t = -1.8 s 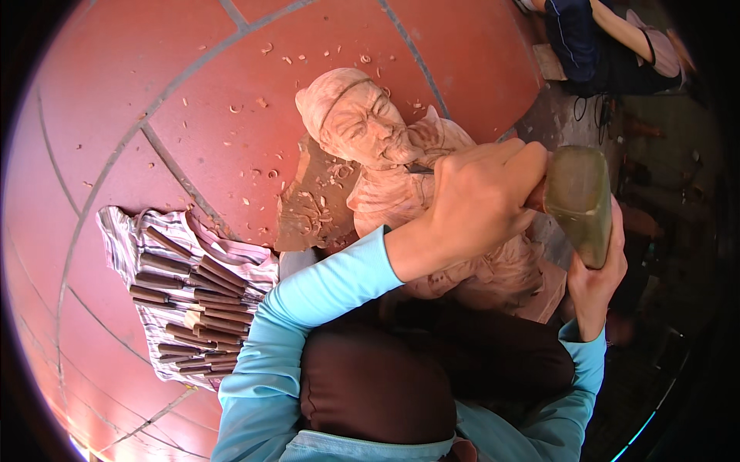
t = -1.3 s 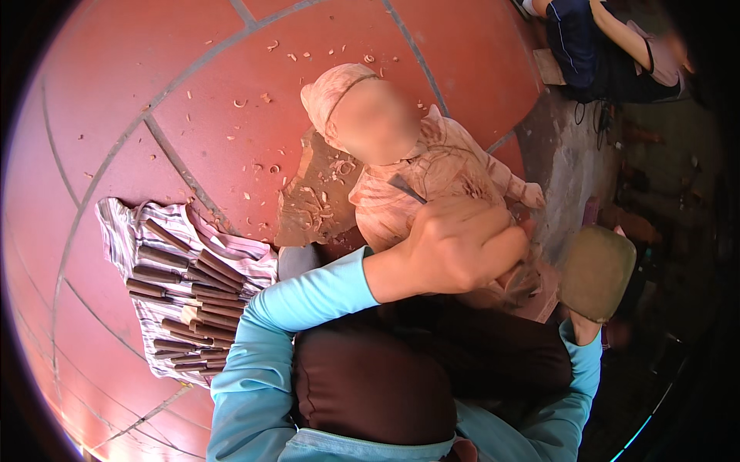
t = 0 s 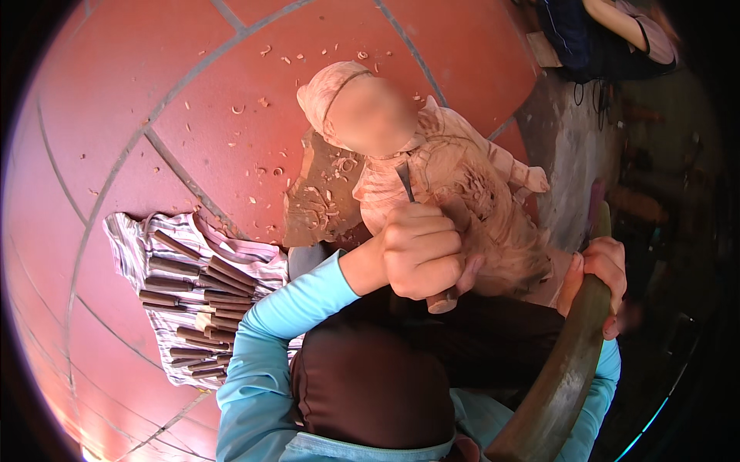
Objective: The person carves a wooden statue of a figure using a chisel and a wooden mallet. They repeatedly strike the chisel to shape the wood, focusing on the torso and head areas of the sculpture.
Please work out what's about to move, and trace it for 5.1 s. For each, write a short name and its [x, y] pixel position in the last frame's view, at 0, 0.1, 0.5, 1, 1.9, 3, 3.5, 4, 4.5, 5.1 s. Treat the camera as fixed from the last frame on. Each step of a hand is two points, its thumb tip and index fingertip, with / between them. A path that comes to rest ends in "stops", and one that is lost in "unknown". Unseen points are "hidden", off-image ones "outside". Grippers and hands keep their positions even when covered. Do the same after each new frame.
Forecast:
green wooden mallet: [575, 352] [534, 303] [544, 338] [515, 292] [550, 233] [538, 243] [544, 242] [540, 246] [542, 245] [560, 118]
wide flat chisel with brown handle: [420, 231] [418, 232] [408, 234] [393, 226] [317, 219] [333, 196] [400, 196] [356, 95] [401, 36] [430, 62]
left hand: [465, 247]/[437, 262] [451, 247]/[442, 259] [445, 267]/[430, 276] [426, 248]/[401, 260] [340, 229]/[324, 198] [345, 216]/[364, 180] [395, 207]/[401, 177] [387, 60]/[355, 57] outside outside/[432, 22]
right hand: [572, 249]/[591, 266] [570, 244]/[571, 264] [570, 249]/[570, 299] [539, 257]/[513, 269] [532, 250]/[546, 218] [528, 243]/[524, 222] [528, 254]/[530, 237] [526, 257]/[526, 240] [526, 259]/[527, 240] [554, 150]/[557, 112]

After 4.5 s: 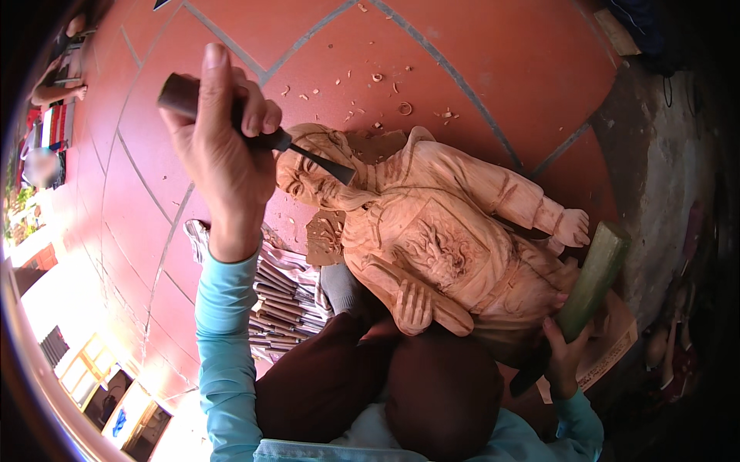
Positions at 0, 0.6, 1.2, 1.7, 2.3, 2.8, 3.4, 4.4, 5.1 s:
green wooden mallet: [576, 310] [592, 144] [556, 85] [496, 19] [433, 20] [439, 23] hidden [525, 49] [583, 132]
wide flat chisel with brown handle: [260, 131] [319, 129] [297, 136] [308, 125] [315, 129] [327, 125] [317, 122] [287, 120] [445, 123]
left hand: [198, 63]/[212, 79] [315, 44]/[307, 82] [289, 65]/[283, 91] [296, 42]/[289, 77] [320, 53]/[315, 78] [337, 49]/[327, 75] [317, 45]/[307, 72] [253, 52]/[264, 75] [499, 122]/[489, 115]
right hand: [548, 323]/[562, 297] [577, 197]/[588, 133] [436, 0]/outside [492, 34]/outside [485, 25]/outside [493, 25]/outside [465, 20]/outside [504, 80]/[489, 4] [567, 177]/[577, 133]

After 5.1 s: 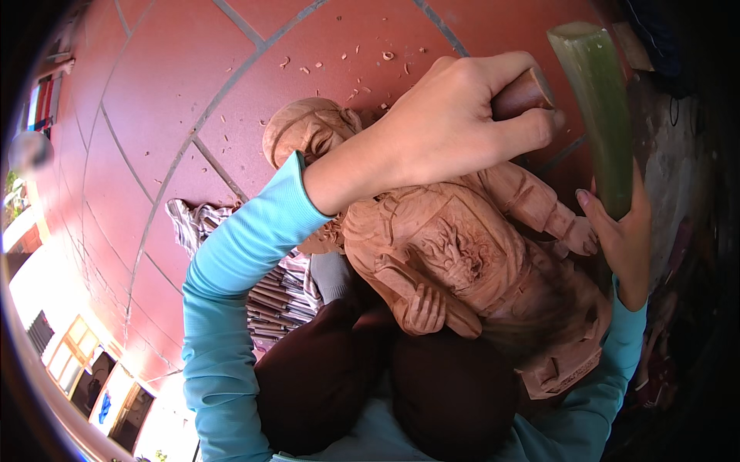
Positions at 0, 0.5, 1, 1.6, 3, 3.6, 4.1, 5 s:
green wooden mallet: [608, 144] [608, 130] [656, 133] [634, 134] [602, 110] [576, 46] hidden hidden
wide flat chisel with brown handle: [480, 115] [454, 98] [464, 99] [489, 81] [355, 72] [335, 89] [335, 92] [338, 83]
left hand: [540, 124]/[529, 114] [520, 95]/[513, 89] [525, 103]/[513, 103] [555, 96]/[513, 87] outside [306, 2]/[355, 3] [303, 8]/[354, 12] outside/[326, 18]
right hand: [587, 186]/[602, 144] [605, 158]/[624, 106] [621, 158]/[633, 111] [612, 163]/[630, 119] [587, 145]/[599, 78] [565, 48]/outside [575, 30]/outside [551, 28]/outside

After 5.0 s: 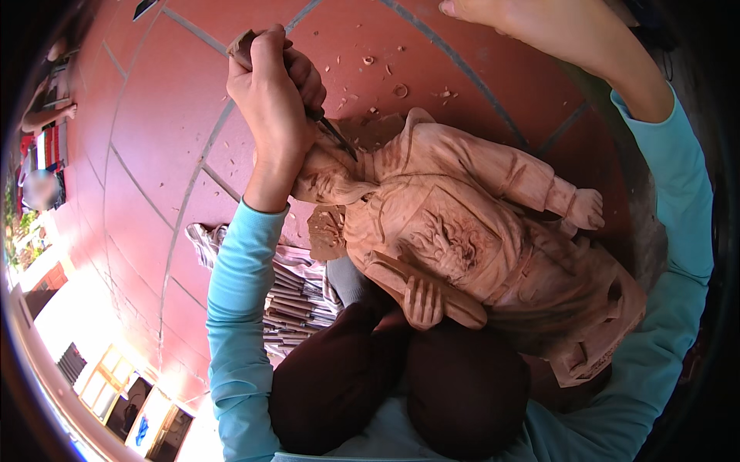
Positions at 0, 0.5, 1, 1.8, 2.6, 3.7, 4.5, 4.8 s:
green wooden mallet: hidden hidden hidden hidden [288, 11] hidden outside [556, 68]
wide flat chisel with brown handle: [303, 102] [291, 108] [316, 97] [313, 88] [324, 86] [315, 90] [310, 62] [409, 64]
left hand: [274, 28]/[281, 46] [277, 38]/[268, 59] [311, 27]/[300, 42] [312, 21]/[293, 33] [332, 27]/[314, 34] [310, 21]/[292, 36] outside/[294, 12] [452, 22]/[430, 20]
right hand: outside outside outside outside outside outside [487, 39]/outside [540, 101]/[531, 46]

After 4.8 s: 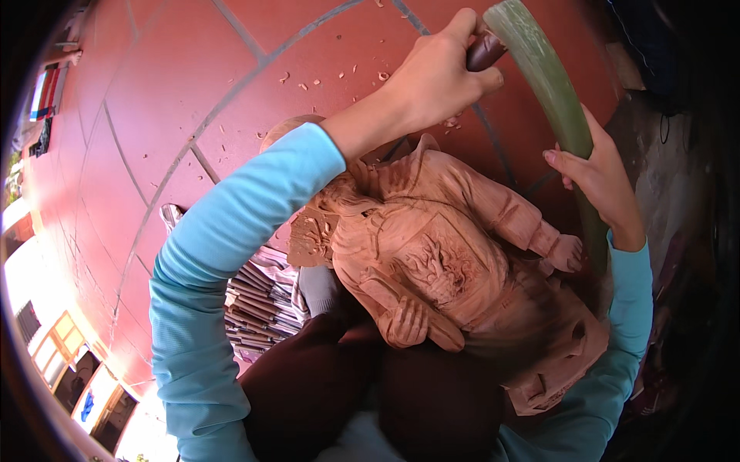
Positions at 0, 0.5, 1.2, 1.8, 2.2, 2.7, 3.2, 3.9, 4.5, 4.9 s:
green wooden mallet: [571, 127] [584, 151] [577, 126] [563, 117] [579, 113] [576, 111] [592, 131] [583, 123] [613, 144] [637, 143]
wide flat chisel with brown handle: [445, 92] [444, 103] [433, 97] [433, 89] [438, 101] [426, 97] [448, 105] [441, 108] [455, 115] [452, 134]
left hand: [497, 66]/[476, 58] [491, 84]/[472, 81] [474, 77]/[458, 70] [480, 74]/[460, 60] [490, 83]/[471, 79] [478, 77]/[458, 80] [497, 88]/[477, 77] [492, 92]/[474, 89] [512, 109]/[498, 97] [501, 127]/[493, 112]
right hand: [551, 154]/[553, 102] [562, 172]/[575, 128] [553, 136]/[558, 97] [548, 136]/[547, 88] [552, 123]/[556, 78] [566, 143]/[560, 88] [572, 154]/[581, 97] [582, 141]/[591, 85] [586, 168]/[605, 116] [599, 170]/[614, 131]

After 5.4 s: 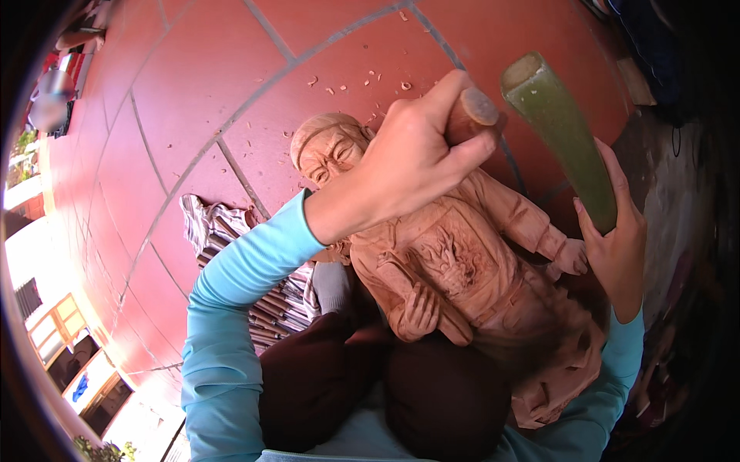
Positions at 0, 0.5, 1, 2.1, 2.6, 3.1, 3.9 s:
green wooden mallet: [582, 167] [551, 234] [529, 252] [532, 241] [535, 279] [547, 280] [631, 244]
wide flat chisel with brown handle: [445, 141] [360, 244] [251, 317] hidden hidden hidden hidden
narrow chisel with brown handle: hidden hidden hidden [274, 318] [199, 275] [473, 206] [477, 188]
left hand: [486, 130]/[472, 124] [391, 257]/[400, 224] [258, 311]/[251, 310] [290, 306]/[286, 305] [198, 275]/[191, 253] [553, 224]/[540, 200] [550, 197]/[530, 174]
right hand: [587, 197]/[601, 137] [540, 281]/[561, 218] [515, 282]/[520, 264] [523, 272]/[530, 254] [513, 297]/[522, 257] [524, 291]/[535, 262] [588, 269]/[617, 234]

